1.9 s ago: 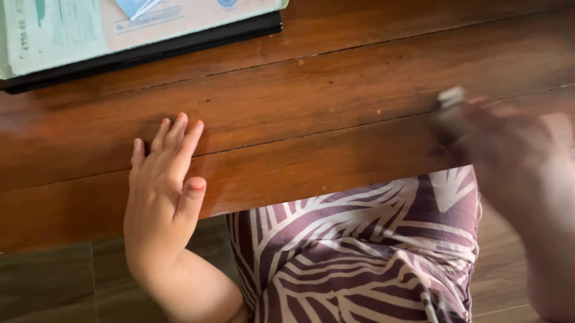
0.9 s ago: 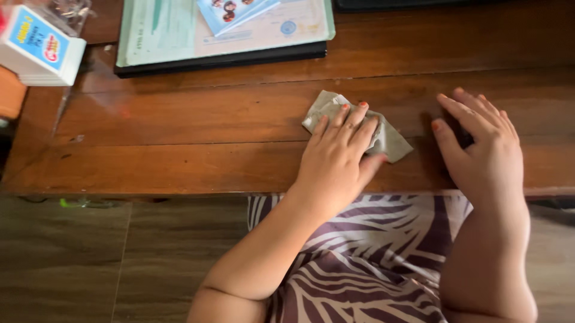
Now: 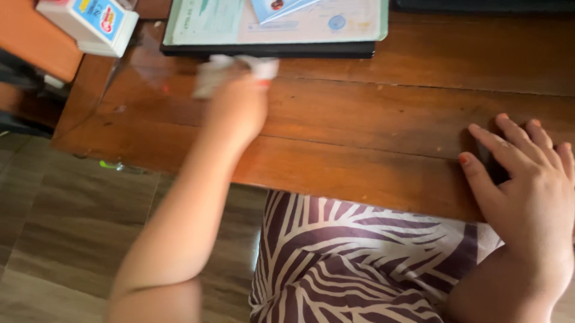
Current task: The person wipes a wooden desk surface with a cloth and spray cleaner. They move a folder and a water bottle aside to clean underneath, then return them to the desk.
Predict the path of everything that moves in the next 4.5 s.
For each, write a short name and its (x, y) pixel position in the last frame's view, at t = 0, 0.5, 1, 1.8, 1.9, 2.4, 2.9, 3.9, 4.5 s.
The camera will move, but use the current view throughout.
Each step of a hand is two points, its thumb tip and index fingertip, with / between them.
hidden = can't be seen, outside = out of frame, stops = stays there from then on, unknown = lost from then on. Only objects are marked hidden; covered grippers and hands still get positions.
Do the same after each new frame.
light grey cleaning cloth: (234, 75) (352, 145) (111, 104) (157, 133) (26, 69) (109, 83) (57, 125) (122, 191) (259, 82)
left hand: (254, 86)/(251, 81) (325, 168)/(357, 149) (95, 124)/(112, 107) (136, 143)/(107, 115) (21, 94)/outside (123, 91)/(118, 73) (81, 133)/(65, 108) (120, 200)/(126, 186) (280, 84)/(252, 73)
right hand: (467, 156)/(481, 132) (454, 158)/(466, 131) (450, 159)/(463, 137) (465, 157)/(474, 133) (464, 155)/(473, 133) (459, 156)/(469, 134) (459, 152)/(465, 127) (453, 159)/(465, 126) (457, 161)/(467, 126)

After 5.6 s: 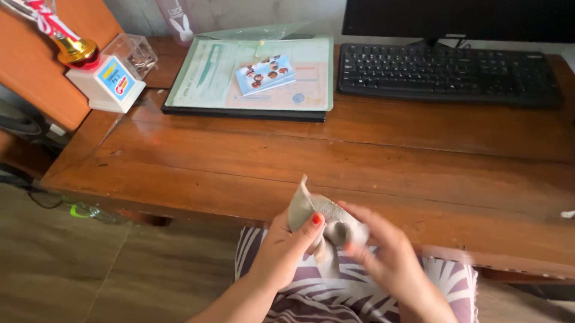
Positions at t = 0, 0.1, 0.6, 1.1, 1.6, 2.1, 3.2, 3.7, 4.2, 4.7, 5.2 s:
light grey cleaning cloth: (323, 224) (328, 227) (470, 128) (399, 208) (389, 198) outside (514, 193) (388, 213) outside (504, 188) (440, 123)
left hand: (312, 222)/(324, 221) (317, 218)/(325, 215) (395, 135)/(407, 116) (369, 208)/(378, 188) (349, 201)/(339, 157) (353, 202)/(341, 158) (351, 204)/(340, 159) (346, 198)/(339, 152) (350, 209)/(344, 160) (331, 189)/(341, 148) (339, 166)/(342, 135)
right hand: (352, 249)/(351, 215) (366, 231)/(361, 219) (509, 148)/(496, 141) (444, 229)/(448, 209) (371, 234)/(357, 191) (562, 169)/(565, 167) (480, 190)/(482, 164) (379, 231)/(367, 206) outside (491, 200)/(493, 182) (425, 119)/(415, 111)

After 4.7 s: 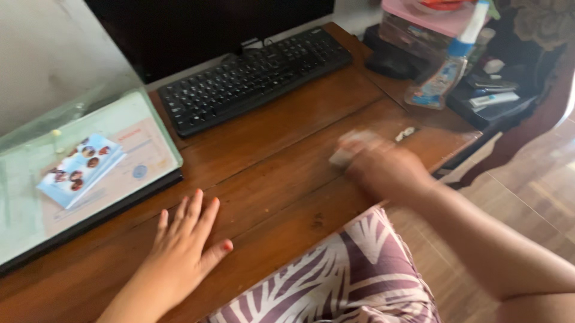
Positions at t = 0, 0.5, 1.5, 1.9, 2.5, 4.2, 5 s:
light grey cleaning cloth: (358, 150) (285, 122) (285, 127) (307, 212) (321, 130) (397, 171) (400, 171)
left hand: (229, 246)/(214, 198) (223, 218)/(208, 182) (231, 223)/(206, 187) (236, 229)/(209, 185) (221, 218)/(204, 179) (245, 273)/(225, 226) (250, 272)/(224, 227)
right hand: (356, 165)/(348, 149) (271, 126)/(260, 121) (270, 137)/(260, 127) (309, 229)/(280, 211) (299, 136)/(295, 122) (382, 182)/(372, 171) (402, 178)/(399, 170)

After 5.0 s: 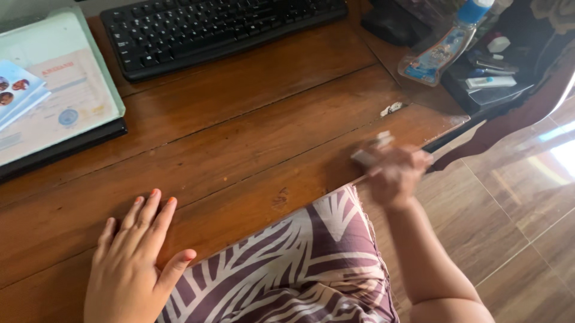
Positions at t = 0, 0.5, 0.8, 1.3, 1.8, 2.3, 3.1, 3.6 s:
light grey cleaning cloth: (379, 153) (319, 165) (292, 182) (381, 137) (276, 146) (319, 117) (386, 97) (218, 152)
left hand: (195, 254)/(169, 199) (194, 256)/(167, 202) (192, 261)/(162, 205) (198, 262)/(163, 209) (193, 261)/(154, 209) (196, 263)/(158, 213) (194, 262)/(156, 211) (189, 267)/(154, 217)
right hand: (380, 161)/(378, 151) (303, 181)/(295, 166) (277, 213)/(262, 188) (349, 136)/(348, 128) (272, 180)/(262, 144) (305, 139)/(289, 121) (364, 109)/(359, 94) (213, 189)/(186, 168)

